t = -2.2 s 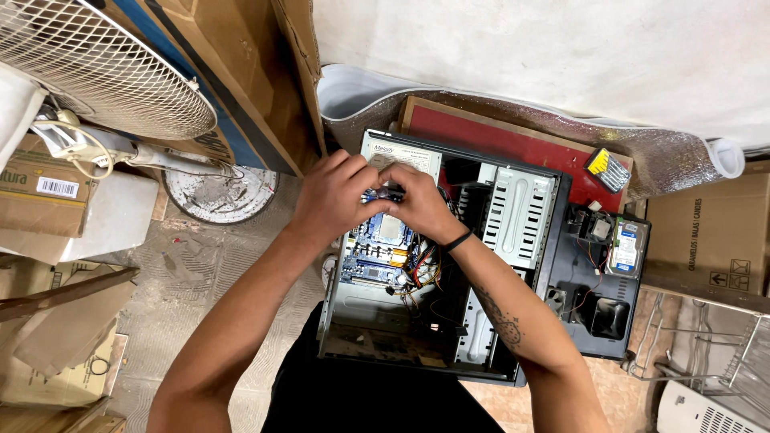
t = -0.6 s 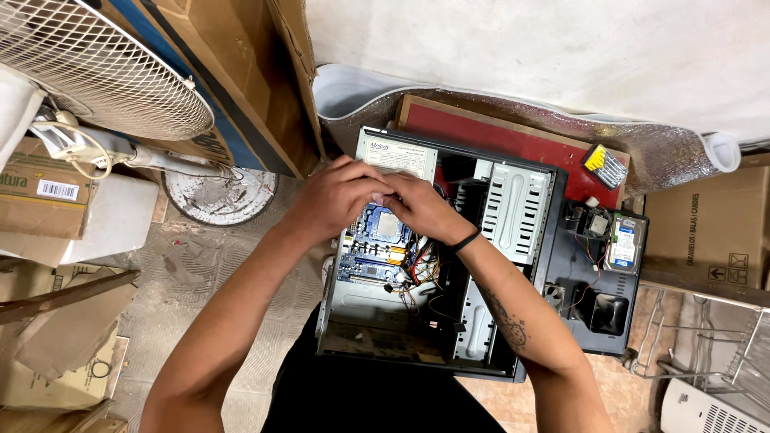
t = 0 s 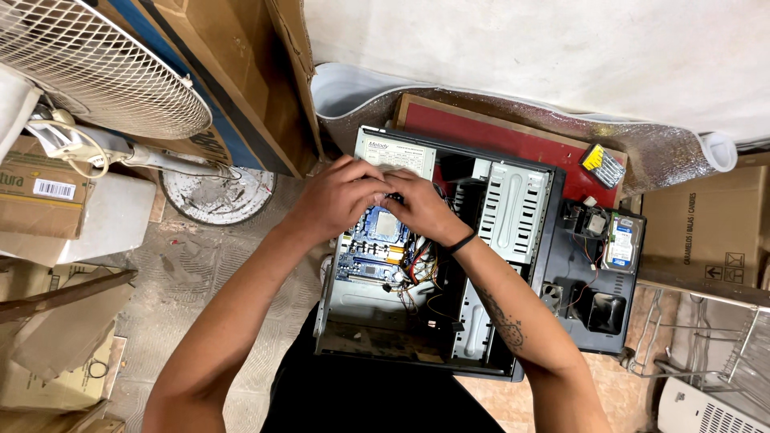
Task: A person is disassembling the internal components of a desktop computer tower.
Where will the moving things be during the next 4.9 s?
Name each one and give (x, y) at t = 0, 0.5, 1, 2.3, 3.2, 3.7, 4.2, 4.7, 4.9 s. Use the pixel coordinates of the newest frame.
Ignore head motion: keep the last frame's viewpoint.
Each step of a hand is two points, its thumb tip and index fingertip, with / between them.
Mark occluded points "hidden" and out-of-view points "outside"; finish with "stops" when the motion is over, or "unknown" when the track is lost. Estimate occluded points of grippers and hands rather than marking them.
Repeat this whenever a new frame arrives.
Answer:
red-handled screwdriver: (383, 196) (385, 189) (409, 179) (611, 245) (600, 237) (567, 223) (520, 250) (626, 229) (664, 235)
left hand: (382, 194)/(384, 190) (392, 193)/(385, 179) (359, 178)/(370, 173) (491, 218)/(489, 206) (594, 236)/(580, 226) (506, 221)/(503, 221) (372, 245)/(362, 246) (343, 258)/(334, 257) (365, 254)/(359, 249)
right hand: (375, 200)/(371, 187) (378, 191)/(370, 177) (408, 187)/(403, 168) (636, 228)/(635, 215) (584, 242)/(586, 241) (560, 223)/(556, 218) (503, 249)/(506, 243) (627, 223)/(618, 205) (711, 230)/(703, 209)

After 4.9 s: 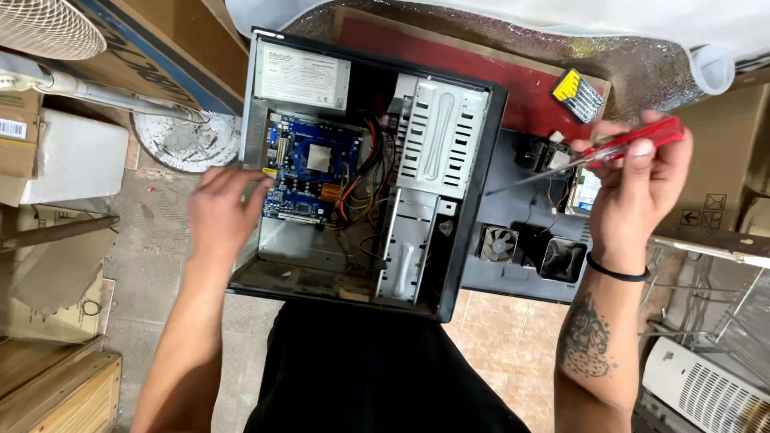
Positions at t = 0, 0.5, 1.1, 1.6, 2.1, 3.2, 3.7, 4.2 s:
red-handled screwdriver: (596, 154) (434, 181) (371, 196) (370, 196) (370, 199) (357, 210) (354, 225) (340, 218)
bundle of multicolored power cables: (360, 183) (370, 181) (377, 168) (378, 167) (380, 168) (383, 168) (387, 166) (360, 162)
left hand: (273, 181)/(266, 176) (383, 241)/(370, 206) (393, 242)/(393, 216) (390, 242)/(394, 234) (396, 243)/(395, 234) (397, 239)/(398, 227) (396, 243)/(399, 232) (318, 220)/(341, 212)
right hand: (644, 143)/(645, 120) (461, 174)/(473, 153) (367, 197)/(372, 188) (366, 198)/(368, 189) (366, 201)/(369, 191) (350, 215)/(346, 208) (349, 233)/(343, 233) (345, 217)/(329, 216)

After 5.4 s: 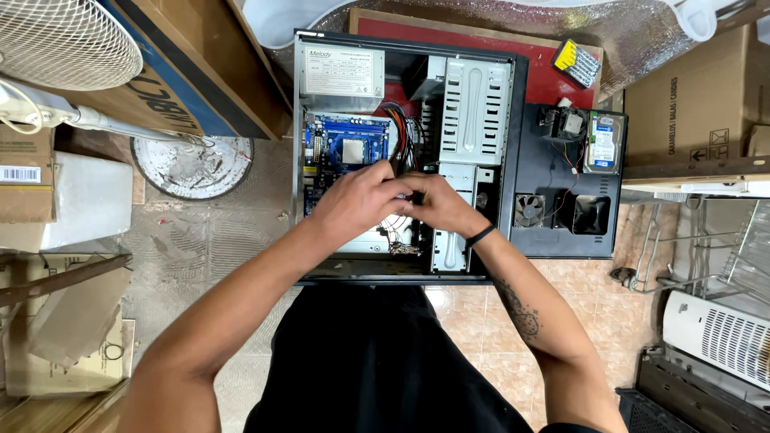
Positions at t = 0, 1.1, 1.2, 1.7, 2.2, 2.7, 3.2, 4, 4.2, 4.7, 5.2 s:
left hand: (409, 205)/(399, 195) (404, 205)/(403, 186) (396, 202)/(405, 200) (401, 201)/(387, 190) (398, 209)/(392, 198) (396, 198)/(399, 198) (399, 201)/(402, 204) (399, 201)/(398, 202) (402, 210)/(390, 196) (394, 190)/(399, 186) (397, 227)/(382, 212)
right hand: (395, 207)/(392, 198) (387, 208)/(383, 187) (391, 209)/(392, 193) (386, 210)/(392, 191) (386, 211)/(392, 193) (396, 203)/(391, 205) (389, 203)/(392, 207) (397, 203)/(387, 203) (385, 216)/(383, 191) (400, 196)/(391, 191) (395, 192)/(391, 179)

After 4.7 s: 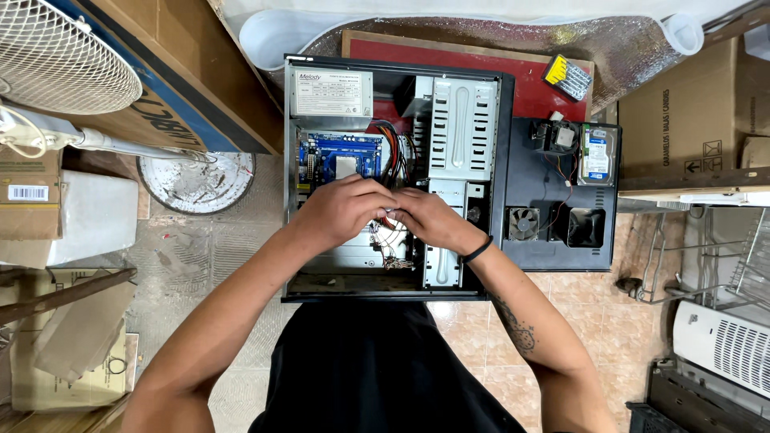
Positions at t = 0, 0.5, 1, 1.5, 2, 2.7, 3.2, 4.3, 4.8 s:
red-handled screwdriver: (390, 214) (393, 200) (401, 193) (409, 187) (483, 174) (577, 187) (585, 175) (510, 164) (516, 158)
left hand: (386, 208)/(392, 204) (392, 243)/(378, 228) (416, 246)/(400, 224) (412, 245)/(400, 225) (379, 218)/(386, 202) (480, 180)/(486, 172) (551, 165)/(557, 155) (409, 160)/(408, 153) (338, 199)/(328, 192)
right hand: (393, 213)/(385, 208) (388, 209)/(384, 197) (397, 200)/(394, 187) (404, 197)/(402, 184) (496, 168)/(499, 160) (598, 189)/(601, 181) (562, 169)/(564, 163) (501, 166)/(501, 155) (502, 161)/(507, 152)

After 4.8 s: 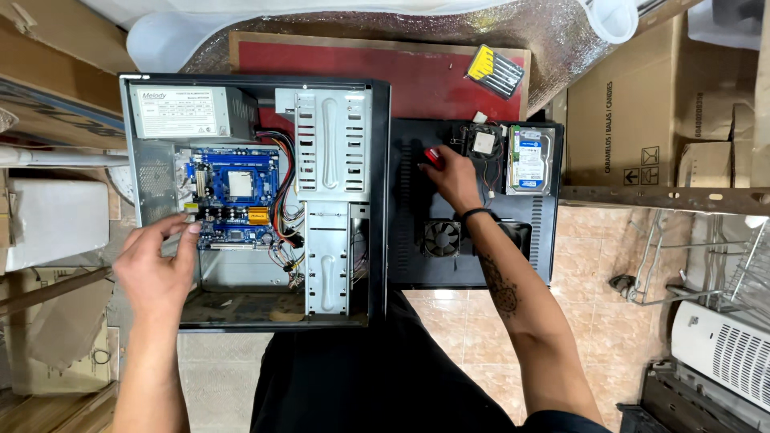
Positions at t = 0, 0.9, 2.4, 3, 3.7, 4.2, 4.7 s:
red-handled screwdriver: (438, 162) (346, 160) (193, 197) (195, 204) (169, 234) (156, 235) (155, 235)
left hand: (194, 225)/(183, 218) (126, 214)/(118, 204) (172, 194)/(190, 187) (173, 203)/(183, 193) (151, 247)/(148, 240) (162, 241)/(131, 242) (131, 249)/(144, 251)
right hand: (421, 166)/(430, 155) (350, 152)/(370, 125) (193, 205)/(197, 197) (204, 213)/(198, 200) (183, 245)/(177, 231) (161, 253)/(158, 229) (163, 236)/(159, 241)

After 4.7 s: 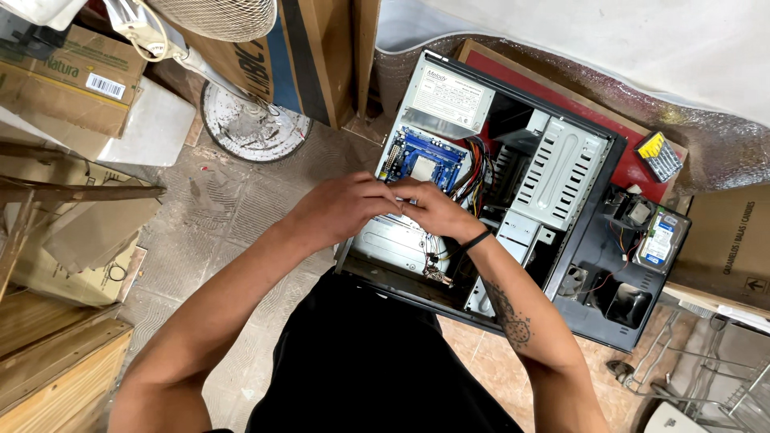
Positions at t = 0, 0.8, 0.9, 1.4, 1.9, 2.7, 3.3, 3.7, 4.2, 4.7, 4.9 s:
left hand: (383, 207)/(389, 212) (374, 201)/(388, 208) (376, 203)/(387, 209) (395, 202)/(380, 189) (390, 214)/(382, 204) (392, 211)/(386, 202) (383, 204)/(386, 210) (398, 208)/(375, 192) (391, 210)/(383, 198) (388, 203)/(388, 208) (391, 213)/(382, 200)
right hand: (390, 202)/(388, 206) (388, 203)/(376, 192) (387, 203)/(375, 198) (383, 208)/(384, 185) (382, 212)/(385, 191) (376, 216)/(387, 190) (376, 215)/(373, 197) (383, 205)/(382, 189) (385, 212)/(381, 193) (386, 202)/(376, 191) (376, 213)/(383, 193)

